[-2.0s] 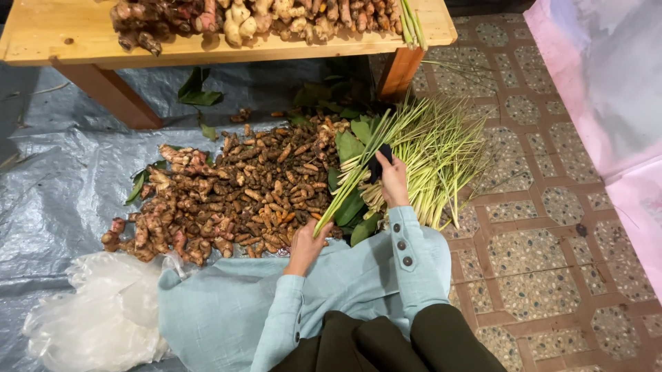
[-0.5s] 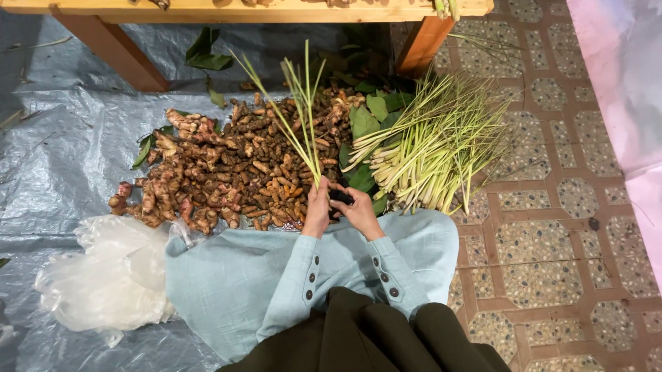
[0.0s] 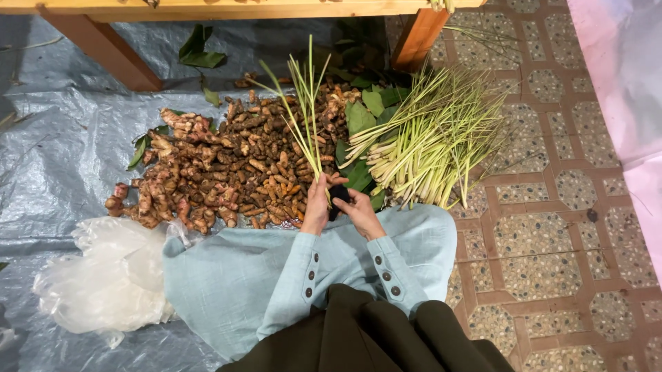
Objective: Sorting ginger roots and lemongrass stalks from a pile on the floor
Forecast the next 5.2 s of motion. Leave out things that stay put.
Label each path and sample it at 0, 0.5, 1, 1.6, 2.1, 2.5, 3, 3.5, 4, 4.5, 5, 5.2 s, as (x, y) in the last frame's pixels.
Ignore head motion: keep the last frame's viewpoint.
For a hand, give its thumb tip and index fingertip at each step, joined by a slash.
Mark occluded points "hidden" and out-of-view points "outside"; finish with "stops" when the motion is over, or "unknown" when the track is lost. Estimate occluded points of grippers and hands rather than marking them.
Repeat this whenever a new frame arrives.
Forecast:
black cloth: (338, 195) (378, 184) (397, 181) (393, 183) (391, 180) (389, 178) (387, 170) (389, 167) (371, 163) (345, 165) (339, 190) (345, 182)
small bunch of lemongrass stalks: (308, 126) (351, 119) (373, 142) (379, 141) (324, 113) (282, 103) (201, 97) (91, 114) (101, 110) (265, 115) (333, 120) (337, 120)
left hand: (322, 172)/(331, 181) (350, 182)/(355, 185) (379, 196)/(371, 189) (383, 192)/(378, 190) (329, 182)/(329, 182) (295, 170)/(297, 169) (254, 163)/(255, 164) (203, 169)/(203, 168) (232, 163)/(234, 163) (310, 174)/(306, 173) (332, 195)/(331, 185) (337, 192)/(335, 183)
right hand: (332, 199)/(334, 193) (381, 177)/(380, 183) (404, 172)/(400, 180) (404, 175)/(402, 183) (400, 171)/(397, 179) (396, 171)/(390, 176) (396, 165)/(387, 166) (399, 163)/(393, 164) (392, 157)/(379, 157) (357, 162)/(355, 158) (331, 176)/(333, 175) (337, 171)/(339, 170)

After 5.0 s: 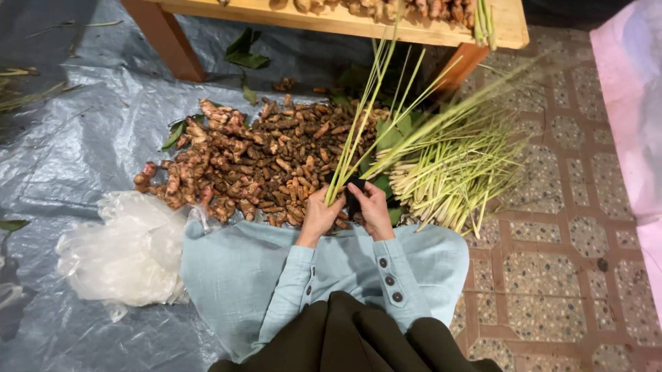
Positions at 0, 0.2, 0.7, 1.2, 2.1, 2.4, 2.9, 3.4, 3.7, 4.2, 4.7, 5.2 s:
black cloth: (355, 196) (361, 189) (402, 156) (372, 178) (349, 203) (352, 201) (350, 188) (396, 158) (413, 151) (420, 151) (426, 149) (438, 134)
small bunch of lemongrass stalks: (360, 129) (363, 129) (359, 131) (330, 124) (331, 118) (319, 113) (372, 129) (394, 136) (404, 138) (404, 141) (396, 148) (380, 141)
left hand: (347, 200)/(348, 190) (353, 197)/(352, 189) (355, 198)/(353, 197) (355, 189)/(349, 189) (348, 179)/(349, 180) (338, 178)/(338, 184) (335, 197)/(339, 195) (357, 186)/(343, 193) (364, 193)/(345, 193) (363, 192)/(346, 192) (361, 194)/(350, 194) (355, 193)/(348, 201)
right hand: (349, 182)/(350, 181) (355, 177)/(357, 178) (405, 144)/(404, 149) (371, 171)/(372, 174) (346, 203)/(348, 194) (362, 192)/(360, 188) (346, 177)/(347, 177) (395, 145)/(396, 154) (412, 135)/(411, 143) (417, 136)/(416, 142) (419, 135)/(421, 141) (453, 126)/(445, 131)

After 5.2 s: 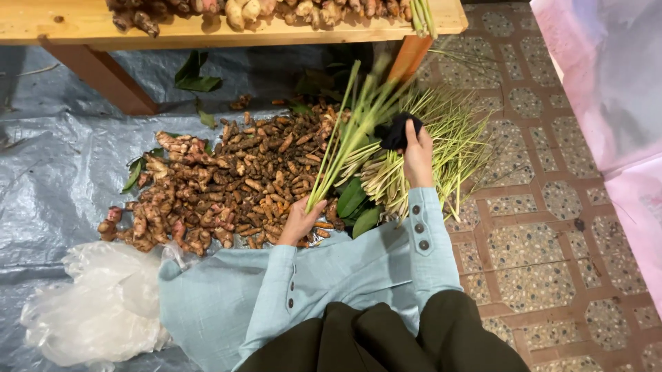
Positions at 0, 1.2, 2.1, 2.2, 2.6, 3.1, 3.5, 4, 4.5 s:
black cloth: (396, 131) hidden (418, 109) (428, 86) (432, 22) (431, 36) (438, 44) (415, 104) (404, 180)
small bunch of lemongrass stalks: (342, 147) (368, 109) outside outside outside outside (421, 2) stops
left hand: (328, 203)/(322, 212) (329, 175)/(340, 169) (420, 44)/(427, 49) (434, 30)/(435, 28) (432, 14)/(419, 12) (429, 23)/(419, 20) (411, 49)/(405, 42) (366, 153)/(367, 153) (380, 192)/(376, 184)
right hand: (409, 121)/(402, 126) (337, 179)/(343, 190) (420, 95)/(429, 83) (431, 70)/(440, 60) (426, 13)/outside (423, 29)/(425, 20) (424, 39)/(439, 30) (418, 90)/(425, 82) (416, 170)/(417, 164)

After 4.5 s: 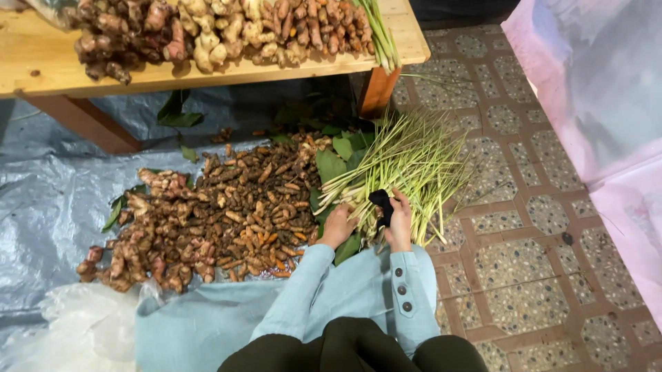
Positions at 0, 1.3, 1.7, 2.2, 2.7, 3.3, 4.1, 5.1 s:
black cloth: (381, 207) (303, 248) (286, 249) (308, 220) (303, 244) (301, 242) (303, 238) (325, 253)
bunch of lemongrass stalks: hidden (332, 180) (310, 169) (332, 179) (334, 175) (312, 162) (308, 183) (356, 195)
left hand: (358, 220)/(353, 211) (288, 246)/(295, 243) (277, 250)/(283, 239) (285, 244)/(292, 240) (293, 242)/(299, 243) (292, 254)/(296, 236) (295, 240)/(304, 235) (319, 245)/(321, 242)
right hand: (392, 197)/(392, 190) (296, 239)/(297, 230) (281, 243)/(282, 231) (313, 201)/(317, 203) (299, 232)/(300, 225) (292, 232)/(298, 227) (297, 224)/(300, 216) (314, 244)/(315, 227)

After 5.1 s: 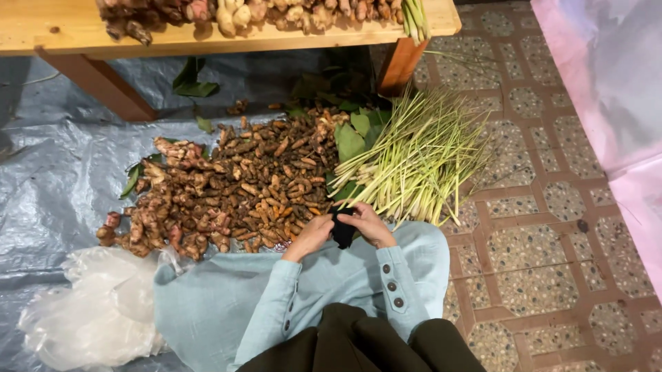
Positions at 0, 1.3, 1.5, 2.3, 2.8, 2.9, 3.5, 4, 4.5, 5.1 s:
black cloth: (342, 226) (393, 207) (388, 210) (345, 224) (338, 225) (337, 224) (335, 200) (323, 207) (336, 189) (332, 182)
bunch of lemongrass stalks: (374, 170) (392, 157) (390, 159) (358, 174) (354, 190) (354, 186) (327, 144) (319, 134) (325, 140) (310, 127)
left hand: (336, 220)/(337, 217) (382, 196)/(374, 187) (371, 196)/(372, 193) (340, 222)/(337, 214) (328, 239)/(321, 233) (327, 234)/(319, 227) (320, 210)/(325, 211) (318, 209)/(322, 201) (323, 207)/(326, 210) (315, 190)/(318, 193)
right hand: (333, 218)/(333, 201) (390, 192)/(390, 194) (382, 194)/(382, 192) (343, 219)/(340, 209) (315, 194)/(334, 198) (309, 197)/(333, 198) (324, 196)/(331, 175) (314, 212)/(319, 200) (331, 180)/(340, 168) (329, 184)/(332, 169)

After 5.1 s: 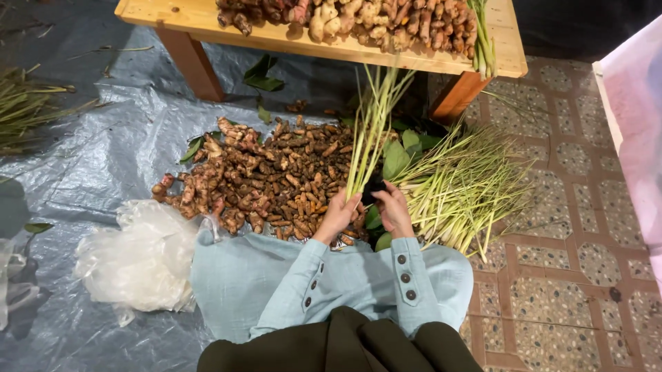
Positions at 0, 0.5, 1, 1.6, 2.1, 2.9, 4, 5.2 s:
black cloth: (373, 190) (376, 197) (370, 197) (366, 196) (398, 203) (379, 196) (365, 190) (373, 199)
bunch of lemongrass stalks: (368, 134) (356, 123) (351, 116) (372, 113) (377, 116) (373, 109) (403, 148) (420, 155)
left hand: (359, 193)/(361, 196) (370, 191)/(357, 188) (357, 187)/(348, 166) (354, 188)/(349, 178) (379, 196)/(377, 178) (380, 180)/(371, 177) (379, 213)/(374, 222) (353, 186)/(363, 183)
right hand: (370, 191)/(376, 178) (383, 188)/(378, 170) (380, 194)/(379, 195) (384, 188)/(391, 174) (398, 188)/(405, 171) (384, 188)/(380, 184) (366, 184)/(367, 188) (377, 191)/(374, 188)

